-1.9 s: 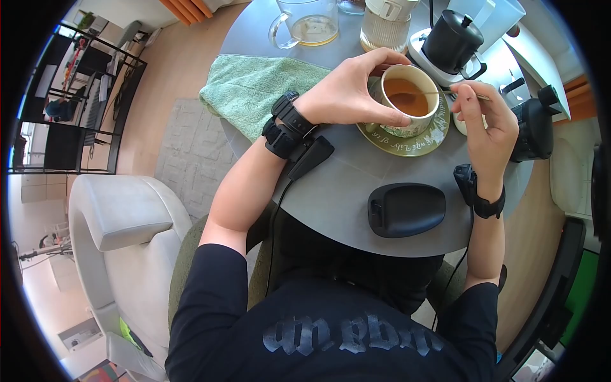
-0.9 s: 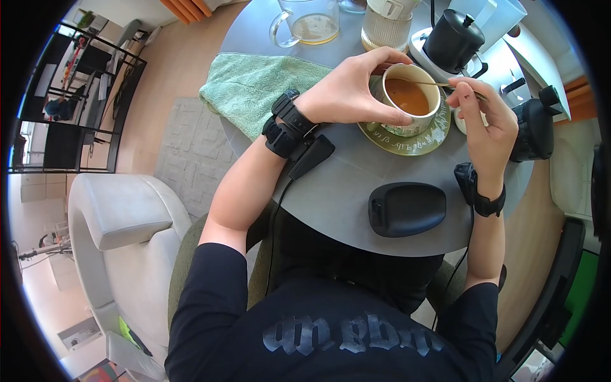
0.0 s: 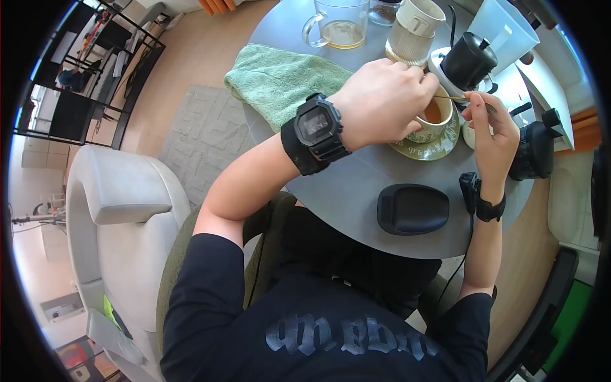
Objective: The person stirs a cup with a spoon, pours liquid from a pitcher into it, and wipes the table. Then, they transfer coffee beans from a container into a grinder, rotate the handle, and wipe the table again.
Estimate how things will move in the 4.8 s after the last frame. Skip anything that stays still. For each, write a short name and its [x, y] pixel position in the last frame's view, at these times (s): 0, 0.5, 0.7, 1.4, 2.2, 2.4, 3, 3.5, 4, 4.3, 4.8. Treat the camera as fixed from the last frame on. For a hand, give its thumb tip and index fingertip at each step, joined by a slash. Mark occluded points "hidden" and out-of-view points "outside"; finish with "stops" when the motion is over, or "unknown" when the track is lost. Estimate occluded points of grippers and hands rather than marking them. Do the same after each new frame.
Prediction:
left hand: [415, 121]/[421, 87] [417, 125]/[425, 78] [427, 137]/[437, 82] stops

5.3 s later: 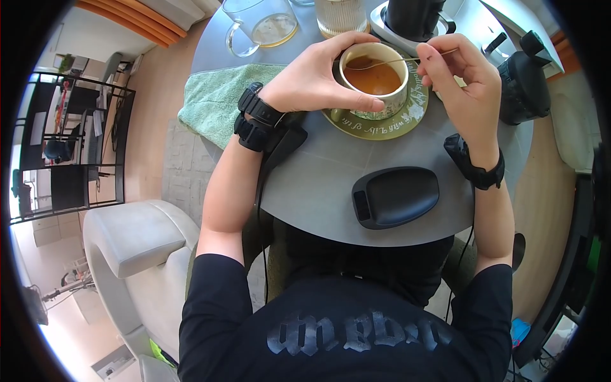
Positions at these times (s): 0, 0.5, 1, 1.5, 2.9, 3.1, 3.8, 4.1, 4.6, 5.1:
gold metal spoon: [401, 60] [401, 58] [409, 56] [415, 55] [421, 55] [417, 57] [414, 64] [415, 67] [419, 67] [414, 72]
green cleaning cloth: [222, 98] [222, 98] [222, 98] [222, 98] [222, 98] [222, 98] [222, 98] [222, 98] [236, 95] [237, 92]
right hand: [425, 52]/[422, 50] [424, 50]/[422, 50] [435, 47]/[433, 47] [442, 46]/[438, 46] [455, 47]/[450, 47] [447, 47]/[443, 49] [430, 44]/[436, 55] [431, 44]/[437, 55] [434, 42]/[441, 52] [426, 49]/[431, 60]

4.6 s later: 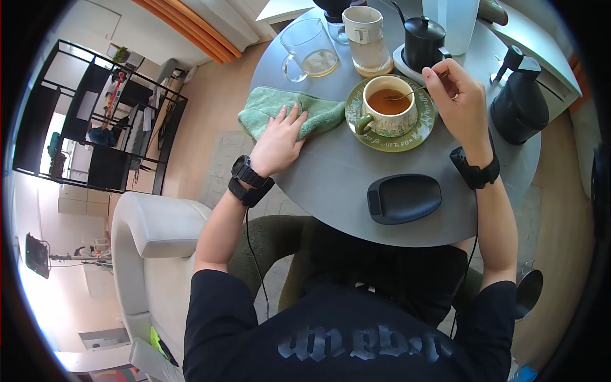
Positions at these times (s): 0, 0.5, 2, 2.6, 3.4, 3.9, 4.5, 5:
green cleaning cloth: [286, 111] [287, 108] [289, 104] stops
left hand: [304, 136]/[306, 112] [292, 114]/[299, 101] [306, 102]/[306, 95] [308, 98]/[307, 91] stops
right hand: [425, 71]/[433, 78] [419, 77]/[426, 85] [423, 77]/[428, 86] [423, 78]/[429, 88] [418, 83]/[428, 88] [420, 79]/[432, 86] [418, 80]/[430, 86] [415, 78]/[425, 86]

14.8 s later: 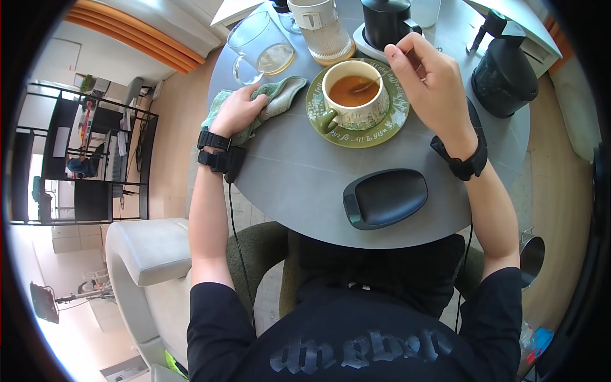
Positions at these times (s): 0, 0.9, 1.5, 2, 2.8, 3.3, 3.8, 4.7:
gold metal spoon: [384, 74] [371, 75] [371, 76] [385, 78] [378, 70] stops
right hand: [388, 53]/[398, 61] [378, 58]/[391, 66] [380, 58]/[393, 65] [392, 48]/[405, 60] [394, 51]/[394, 53] [393, 48]/[385, 50] stops

